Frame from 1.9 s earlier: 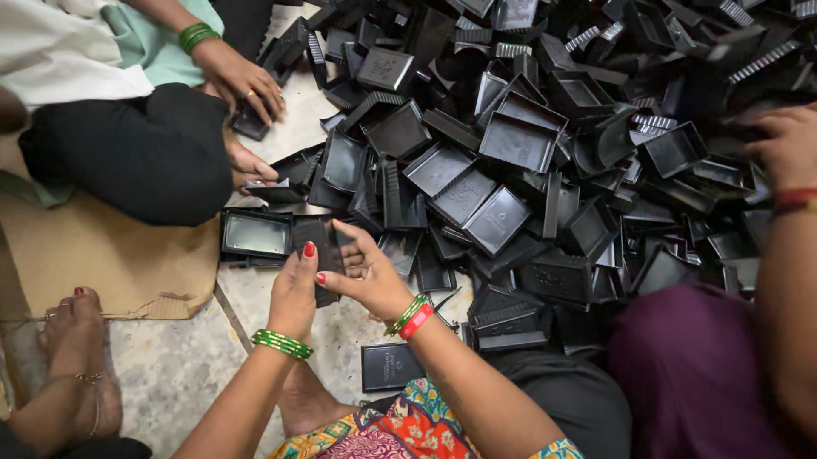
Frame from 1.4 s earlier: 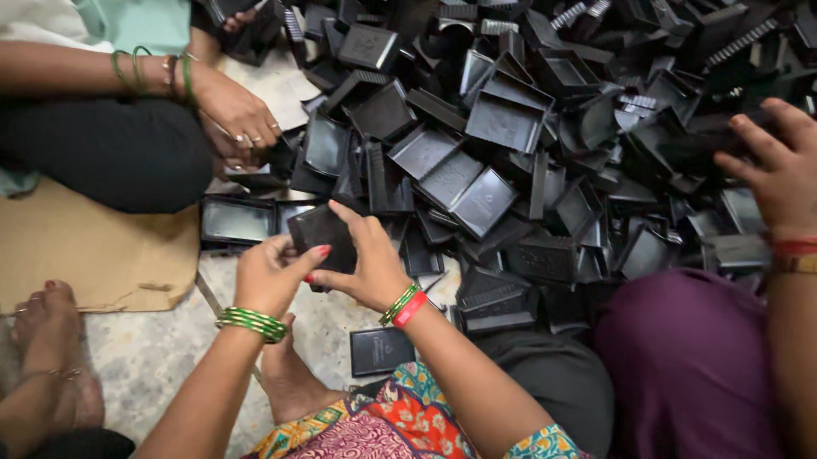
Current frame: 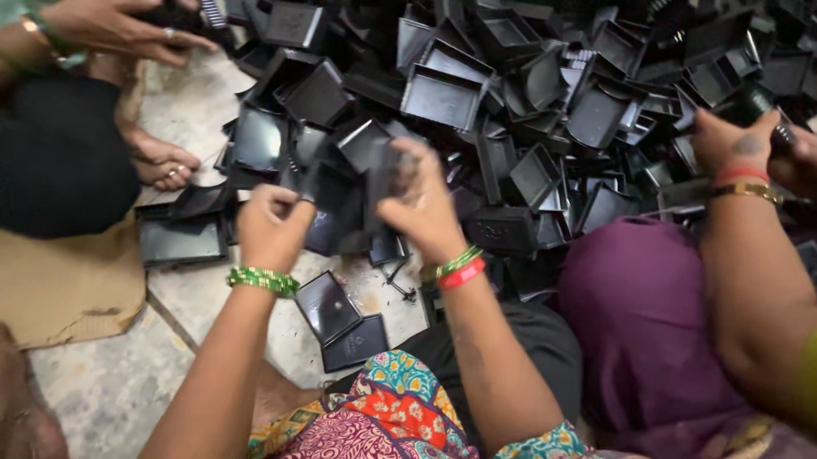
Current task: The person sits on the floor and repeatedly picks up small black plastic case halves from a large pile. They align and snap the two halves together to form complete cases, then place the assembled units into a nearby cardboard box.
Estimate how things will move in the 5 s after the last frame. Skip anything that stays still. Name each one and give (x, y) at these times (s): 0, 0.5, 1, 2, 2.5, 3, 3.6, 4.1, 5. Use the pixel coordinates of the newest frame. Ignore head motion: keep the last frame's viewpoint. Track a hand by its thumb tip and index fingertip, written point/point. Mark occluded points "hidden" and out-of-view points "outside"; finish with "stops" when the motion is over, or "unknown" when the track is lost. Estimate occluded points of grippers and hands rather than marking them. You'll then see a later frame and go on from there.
black plastic case: (328, 307) (328, 307) (328, 307) (332, 328) (353, 361) (355, 346) (342, 342) (342, 342) hidden
black plastic case with logo: (356, 344) (356, 344) (356, 344) (356, 344) (343, 383) (343, 372) hidden hidden hidden
black plastic case lid: (322, 191) (231, 283) (276, 239) (292, 316) (330, 363) (325, 343) (304, 333) stops
black plastic case base: (383, 198) (356, 216) (345, 219) (319, 297) (357, 344) (356, 330) (337, 324) (337, 324) hidden
black plastic case lid: hidden hidden hidden (292, 286) (292, 286) (292, 286) (258, 296) (156, 261) (255, 252)
black plastic case base: hidden hidden hidden (355, 236) (355, 236) (355, 236) (347, 242) (347, 251) (330, 258)
left hand: (307, 200)/(295, 194) (307, 204)/(345, 197) (308, 213)/(318, 189) (314, 282)/(289, 286) (359, 319)/(338, 305) (356, 315)/(332, 327) (284, 307)/(260, 281) (234, 270)/(187, 225) (324, 247)/(309, 219)
right hand: (379, 205)/(398, 144) (341, 233)/(360, 171) (336, 225)/(348, 174) (320, 293)/(347, 278) (361, 345)/(383, 319) (359, 340)/(398, 296) (351, 241)/(373, 225) (362, 241)/(366, 217) (318, 244)/(325, 213)

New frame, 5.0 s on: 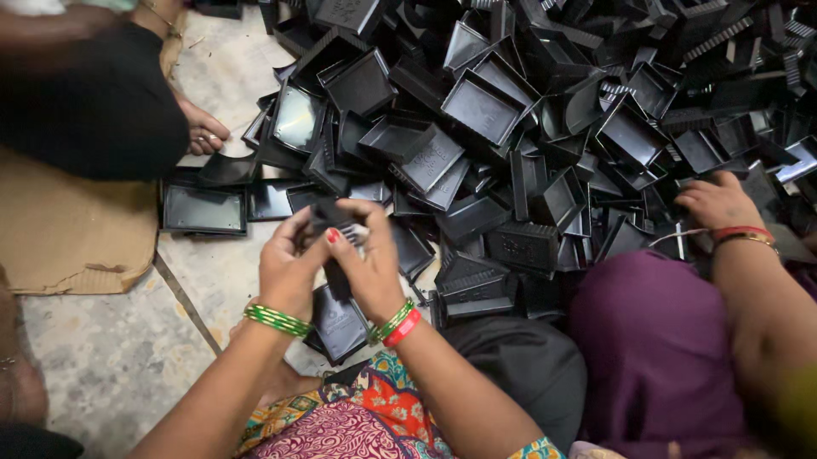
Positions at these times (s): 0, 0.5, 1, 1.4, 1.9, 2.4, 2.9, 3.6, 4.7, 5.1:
black plastic case lid: (322, 236) (329, 242) (346, 243) (344, 246) (339, 251) (343, 248) (346, 249) (322, 272) (297, 354) (297, 354)
black plastic case base: (342, 249) (351, 241) (354, 242) (350, 242) (349, 246) (354, 243) (354, 244) (326, 271) (303, 354) (303, 354)
black plastic case lid: hidden hidden hidden hidden hidden hidden hidden hidden (293, 214) (234, 189)
left hand: (336, 236)/(325, 206) (330, 222)/(329, 200) (335, 225)/(336, 204) (335, 216)/(339, 198) (347, 223)/(334, 201) (357, 226)/(331, 200) (359, 226)/(335, 201) (329, 218)/(301, 239) (308, 235)/(266, 189) (262, 204)/(180, 153)
right hand: (334, 233)/(346, 203) (344, 230)/(350, 190) (348, 230)/(355, 189) (354, 230)/(356, 190) (361, 231)/(355, 195) (367, 227)/(354, 193) (369, 229)/(354, 195) (343, 243)/(341, 238) (349, 212)/(354, 182) (355, 176)/(362, 159)

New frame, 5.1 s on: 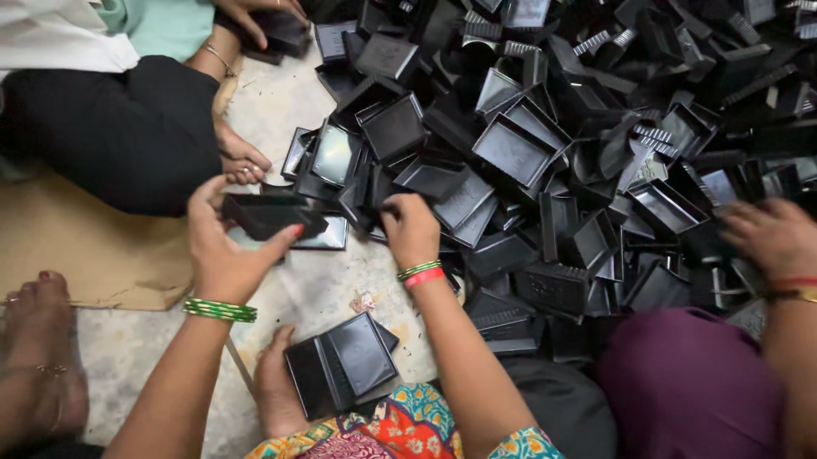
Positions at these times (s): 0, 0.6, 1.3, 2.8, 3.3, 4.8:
black plastic case lid: (271, 215) (395, 299) (395, 278) (348, 381) stops
black plastic case base: (379, 204) (468, 269) (414, 282) (348, 387) stops
black plastic case lid: hidden hidden hidden (346, 223) (284, 246) (375, 244)
black plastic case base: hidden hidden hidden (392, 287) (387, 261) (408, 246)
left hand: (296, 230)/(226, 181) (398, 283)/(400, 229) (400, 268)/(397, 226) (359, 264)/(347, 240) (260, 241)/(263, 240) (381, 239)/(378, 242)
right hand: (384, 206)/(391, 189) (514, 234)/(481, 219) (414, 260)/(411, 221) (396, 263)/(410, 249) (392, 240)/(411, 223) (388, 270)/(411, 233)

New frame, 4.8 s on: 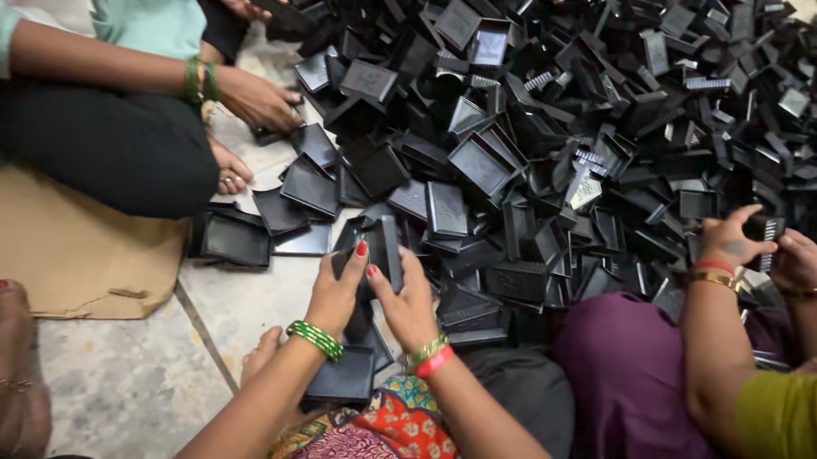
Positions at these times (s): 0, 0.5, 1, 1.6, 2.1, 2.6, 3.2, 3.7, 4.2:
black plastic case lid: (351, 252) (352, 269) (343, 273) (348, 271) (355, 267) (362, 267) (357, 270) (350, 275) (357, 254)
black plastic case base: (386, 252) (368, 267) (355, 274) (363, 270) (366, 271) (372, 268) (366, 271) (363, 276) (364, 258)
left hand: (359, 247)/(352, 251) (327, 245)/(352, 240) (300, 246)/(338, 255) (307, 236)/(354, 237) (312, 239)/(352, 233) (328, 246)/(355, 245) (324, 235)/(348, 244) (314, 238)/(353, 245) (331, 249)/(344, 243)
right hand: (367, 275)/(387, 241) (372, 275)/(382, 233) (343, 299)/(361, 245) (355, 295)/(373, 239) (354, 298)/(376, 238) (358, 291)/(377, 241) (363, 283)/(366, 244) stops

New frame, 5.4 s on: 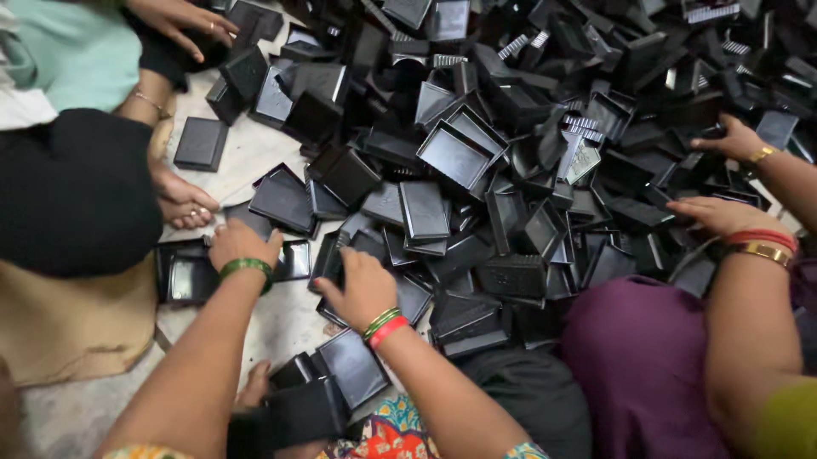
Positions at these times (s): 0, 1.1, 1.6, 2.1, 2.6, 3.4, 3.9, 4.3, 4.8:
black plastic case lid: (249, 223) (293, 293) (287, 292) (297, 309) (330, 424) stops
ribbed black plastic case base: (329, 261) (314, 285) (300, 290) (302, 308) (330, 428) stops
black plastic case lid: hidden (274, 207) (274, 207) (274, 207) (274, 207) (274, 207) (274, 207) (280, 230) (305, 260)
ribbed black plastic case base: hidden hidden hidden hidden hidden hidden (363, 187) (405, 262) (338, 282)
glossy black plastic case half: (192, 278) (192, 278) (192, 278) (192, 278) (226, 276) (229, 316) (217, 321) (205, 328) (185, 341)
left hand: (288, 227)/(233, 221) (289, 250)/(299, 235) (259, 253)/(299, 254) (285, 259)/(271, 288) (239, 297)/(240, 236) (269, 334)/(213, 300) (229, 298)/(190, 276) (284, 225)/(257, 231) (315, 249)/(305, 259)
right hand: (319, 278)/(345, 245) (315, 289)/(325, 247) (301, 295)/(309, 246) (318, 300)/(310, 273) (319, 308)/(318, 279) (296, 237)/(300, 193) (367, 210)/(372, 190) (402, 272)/(400, 244) (334, 285)/(341, 240)

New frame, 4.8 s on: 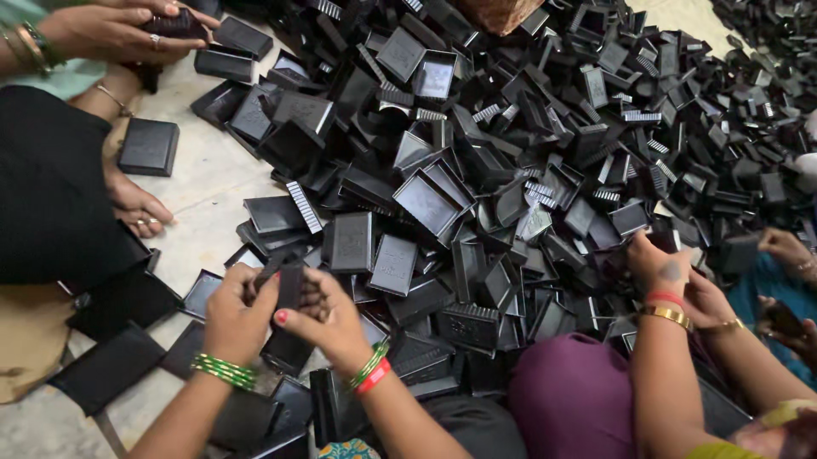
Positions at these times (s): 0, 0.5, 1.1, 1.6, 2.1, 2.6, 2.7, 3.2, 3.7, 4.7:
black plastic case lid: (268, 291) (283, 314) (304, 313) (317, 354) (286, 355) (292, 357) (295, 357) (318, 357) (241, 438) (346, 419)
ribbed black plastic case base: (291, 312) (292, 308) (310, 300) (324, 338) (292, 328) (296, 328) (297, 329) (317, 333) (242, 414) (357, 403)
left hand: (271, 274)/(258, 283) (249, 260)/(285, 263) (281, 283)/(274, 279) (309, 324)/(304, 304) (241, 284)/(286, 295) (248, 285)/(281, 276) (248, 286)/(284, 276) (313, 309)/(291, 332) (223, 365)/(252, 317) (232, 453)/(273, 367)
right hand: (287, 315)/(300, 268) (279, 323)/(301, 270) (286, 335)/(321, 267) (336, 279)/(322, 296) (281, 318)/(306, 278) (286, 335)/(303, 268) (285, 335)/(303, 267) (325, 278)/(323, 275) outside/(259, 405) (338, 398)/(368, 366)

